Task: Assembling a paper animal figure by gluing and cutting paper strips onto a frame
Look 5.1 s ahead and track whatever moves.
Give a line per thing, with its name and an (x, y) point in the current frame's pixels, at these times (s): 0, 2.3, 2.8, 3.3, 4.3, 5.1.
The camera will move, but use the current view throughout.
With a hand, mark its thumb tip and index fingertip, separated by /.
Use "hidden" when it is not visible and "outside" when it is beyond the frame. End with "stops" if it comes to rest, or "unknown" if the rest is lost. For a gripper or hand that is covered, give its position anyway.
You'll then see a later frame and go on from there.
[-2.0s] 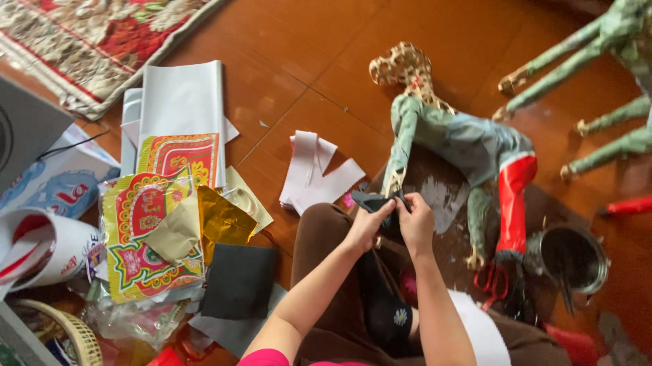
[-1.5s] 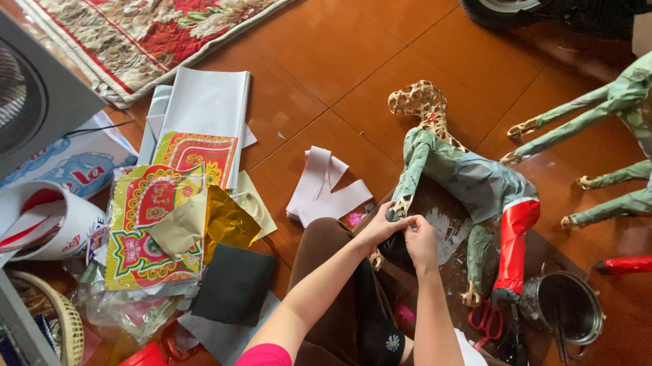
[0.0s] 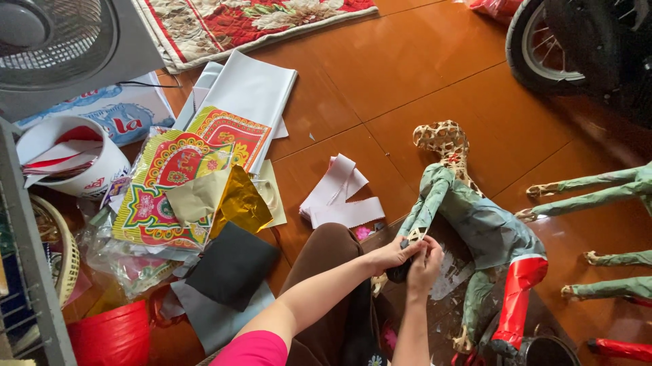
left hand: (423, 243)/(414, 244) (424, 251)/(416, 242) (433, 242)/(416, 197) (372, 244)/(368, 245) (367, 251)/(362, 251) (368, 254)/(365, 253)

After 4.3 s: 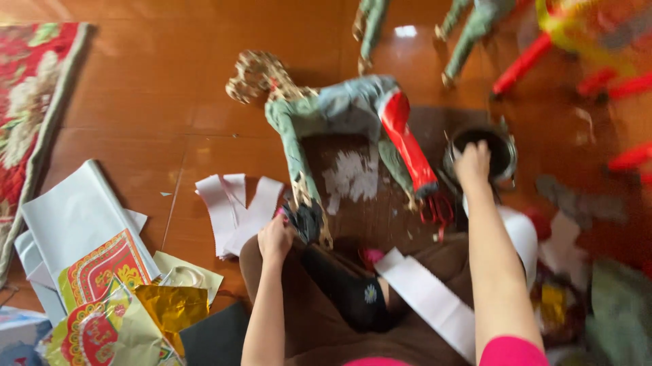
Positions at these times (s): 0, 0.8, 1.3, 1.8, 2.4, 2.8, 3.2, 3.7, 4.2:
red paper strip with white back: (514, 234) (481, 199) (446, 156) (445, 217) (378, 192) (359, 199) (361, 205) (361, 196) (362, 204)
left hand: (288, 224)/(287, 227) (291, 224)/(289, 226) (289, 224)/(288, 228) (291, 220)/(289, 222) (280, 220)/(283, 212) (267, 217)/(292, 211) (288, 211)/(290, 211) (283, 210)/(288, 217) (285, 212)/(287, 220)
right hand: (460, 156)/(467, 150) (427, 159)/(441, 145) (427, 163)/(436, 157) (389, 205)/(381, 195) (309, 180)/(296, 166) (301, 211)/(288, 199) (325, 224)/(322, 241) (320, 213)/(328, 212) (321, 211)/(327, 205)

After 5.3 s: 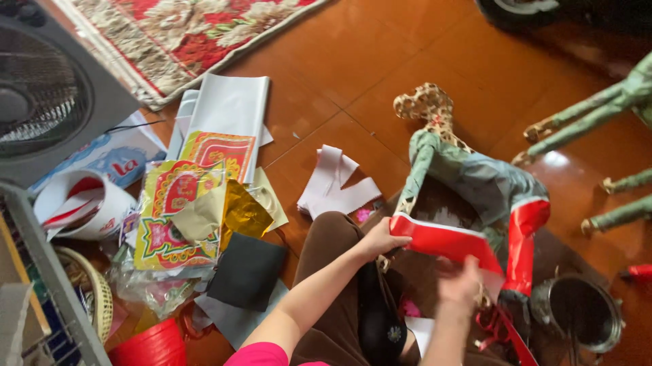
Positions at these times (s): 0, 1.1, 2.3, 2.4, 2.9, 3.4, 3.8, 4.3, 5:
small paper-covered bamboo horse figure: (479, 181) (478, 187) (480, 197) (480, 197) (479, 197) (478, 193) (470, 186) (470, 192) (476, 203)
red paper strip with white back: (448, 242) (435, 265) (386, 227) (378, 222) (429, 191) (452, 247) (443, 251) (443, 264) (386, 182)
left hand: (408, 240)/(399, 226) (404, 245)/(393, 226) (400, 244)/(382, 232) (378, 220)/(367, 223) (432, 247)/(432, 219) (409, 248)/(405, 234) (403, 245)/(398, 232) (411, 248)/(401, 225) (422, 184)/(415, 145)
right hand: (472, 257)/(466, 248) (408, 232)/(409, 235) (405, 232)/(405, 235) (403, 233)/(405, 236) (409, 239)/(411, 242) (490, 270)/(490, 263) (430, 257)/(417, 256) (392, 221)/(395, 222) (379, 234)/(397, 227)

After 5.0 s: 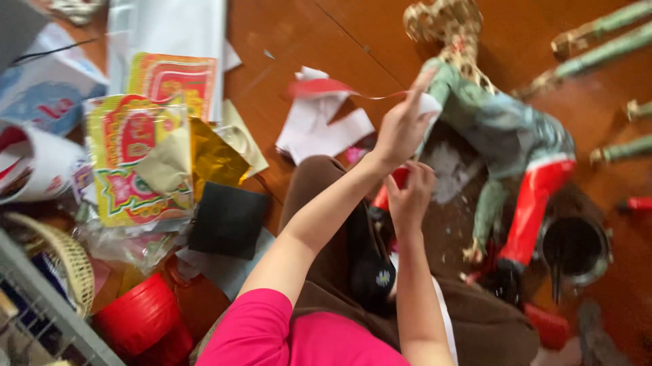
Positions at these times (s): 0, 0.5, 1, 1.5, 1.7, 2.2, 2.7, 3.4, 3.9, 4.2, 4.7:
small paper-covered bamboo horse figure: (501, 127) (517, 130) (515, 121) (494, 146) (501, 136) (505, 132) (494, 125) (499, 139) (517, 138) (515, 134) (507, 132)
red paper strip with white back: (392, 112) (434, 147) (444, 181) (385, 184) (394, 175) (440, 124) (440, 157) (389, 186) (403, 173) (423, 156) (386, 190)
left hand: (438, 114)/(434, 63) (412, 174)/(403, 154) (413, 180)/(404, 156) (409, 204)/(396, 160) (417, 205)/(401, 153) (440, 164)/(469, 118) (425, 168)/(405, 131) (422, 185)/(405, 142) (442, 145)/(455, 105) (427, 152)/(410, 126) (427, 170)/(413, 132)
right hand: (383, 172)/(404, 163) (436, 173)/(432, 177) (472, 203)/(455, 212) (399, 160)/(396, 167) (406, 152)/(402, 161) (415, 156)/(421, 151) (426, 155)/(423, 163) (400, 143)/(402, 149) (408, 153)/(413, 154) (432, 150)/(422, 163) (406, 134)/(401, 135)

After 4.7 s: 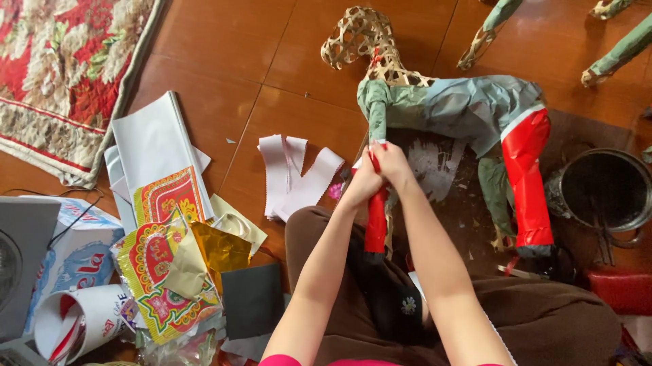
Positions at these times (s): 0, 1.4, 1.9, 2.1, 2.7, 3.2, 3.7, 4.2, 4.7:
small paper-covered bamboo horse figure: (453, 107) (431, 117) (428, 112) (429, 111) (436, 114) (458, 104) (463, 97) stops
red paper strip with white back: (377, 208) (371, 204) (378, 196) (377, 194) (377, 184) (388, 188) (387, 181) stops
thin glue stick applicator: (601, 234) (608, 207) hidden hidden hidden (384, 160) (507, 194) outside outside
left hand: (400, 176)/(373, 144) (376, 142)/(375, 113) (378, 138)/(378, 114) (379, 137)/(378, 114) (367, 130)/(369, 114) (376, 150)/(365, 120) (379, 154)/(372, 114) (375, 133)/(379, 116) (397, 183)/(369, 155)
right hand: (372, 146)/(370, 148) (628, 199)/(638, 195) unknown

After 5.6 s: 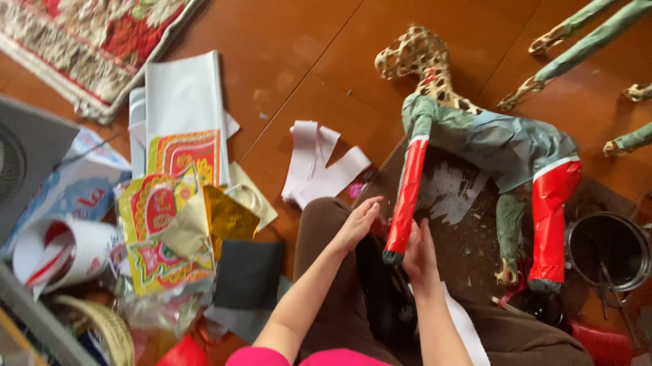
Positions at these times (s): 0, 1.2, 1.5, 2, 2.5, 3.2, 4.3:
small paper-covered bamboo horse figure: (489, 142) (375, 84) (366, 114) (373, 118) (385, 121) (364, 117) (393, 136)
red paper strip with white back: (406, 198) (389, 210) (382, 205) (386, 213) hidden hidden (398, 190)
left hand: (376, 205)/(381, 196) (403, 225)/(387, 194) (373, 211)/(378, 219) (369, 217)/(379, 211) (390, 208)/(408, 211) (396, 211)/(397, 201) (390, 225)/(396, 220)
right hand: (424, 216)/(403, 208) (427, 252)/(422, 246) (414, 252)/(415, 246) (452, 268)/(452, 247) unknown

